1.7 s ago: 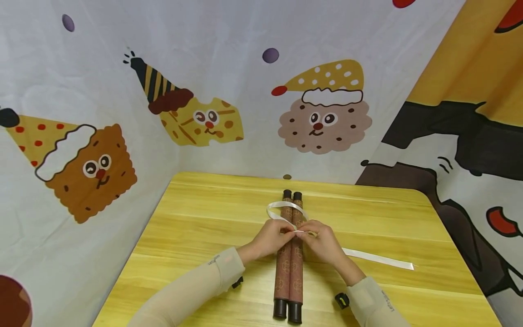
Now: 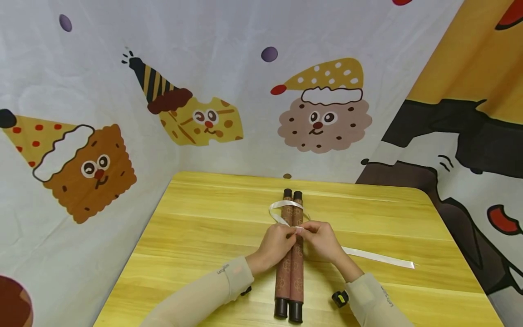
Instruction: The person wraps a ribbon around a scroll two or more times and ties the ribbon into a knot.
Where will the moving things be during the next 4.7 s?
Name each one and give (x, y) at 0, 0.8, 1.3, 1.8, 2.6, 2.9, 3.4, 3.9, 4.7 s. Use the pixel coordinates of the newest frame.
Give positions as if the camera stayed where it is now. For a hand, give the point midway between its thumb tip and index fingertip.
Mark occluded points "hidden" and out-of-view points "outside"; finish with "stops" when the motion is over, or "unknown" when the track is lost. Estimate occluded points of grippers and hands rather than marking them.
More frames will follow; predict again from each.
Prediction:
white satin ribbon: (292, 227) (296, 229) (298, 230) (293, 233) (290, 236) stops
right hand: (299, 231) (301, 231) (304, 231) (311, 235) (327, 240) (331, 242) (337, 244) (344, 246) (348, 247)

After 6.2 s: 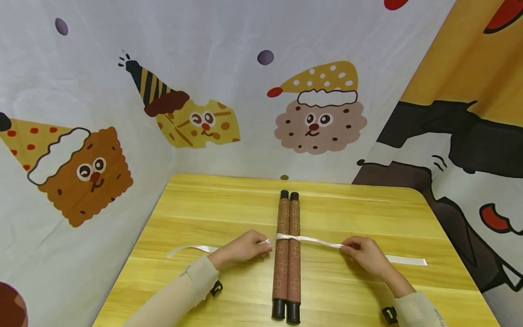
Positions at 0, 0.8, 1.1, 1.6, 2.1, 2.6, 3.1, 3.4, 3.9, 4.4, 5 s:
left hand: (271, 251) (274, 229) (274, 225) (277, 223) stops
right hand: (344, 249) (343, 251) (343, 251) (343, 252) (348, 253) (393, 251) (423, 265) (419, 266) (411, 257) (393, 234) (345, 214)

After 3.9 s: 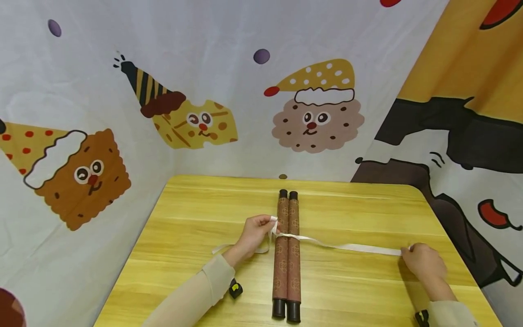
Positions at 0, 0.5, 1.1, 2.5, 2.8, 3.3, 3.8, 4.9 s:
right hand: (410, 254) (391, 232) (344, 212) (283, 220) (288, 217) (284, 220) stops

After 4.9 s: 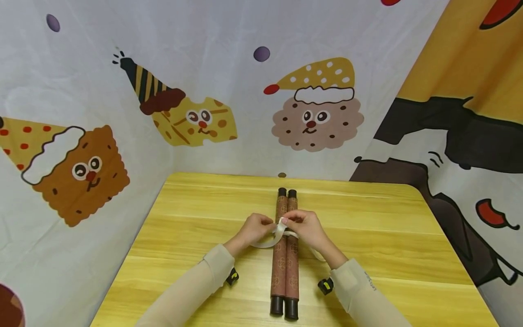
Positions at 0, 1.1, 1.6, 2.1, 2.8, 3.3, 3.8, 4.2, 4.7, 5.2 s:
left hand: (277, 226) (267, 231) (268, 237) (288, 261) (317, 281) (312, 276) (285, 232) stops
right hand: (283, 221) (286, 221) (287, 220) (288, 221) (288, 222) (288, 224) (287, 224) (285, 224) (287, 224) (290, 250)

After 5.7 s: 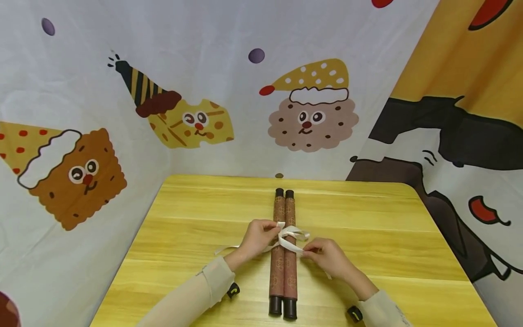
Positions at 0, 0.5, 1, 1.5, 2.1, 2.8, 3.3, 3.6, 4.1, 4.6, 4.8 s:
right hand: (304, 256) (322, 259) (332, 261) (342, 261) (354, 259) (321, 250) (289, 249) (292, 244) (299, 238) (302, 235) (303, 233)

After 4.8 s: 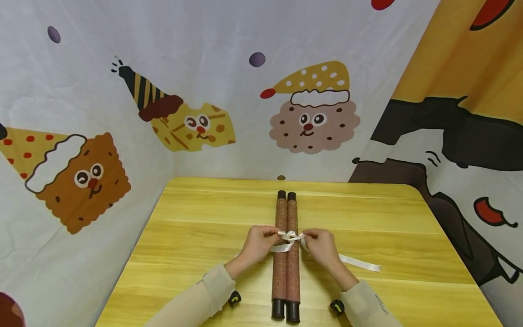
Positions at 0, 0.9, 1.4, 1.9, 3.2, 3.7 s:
right hand: (305, 235) (305, 232) (303, 233) (303, 233) (298, 235) (294, 235)

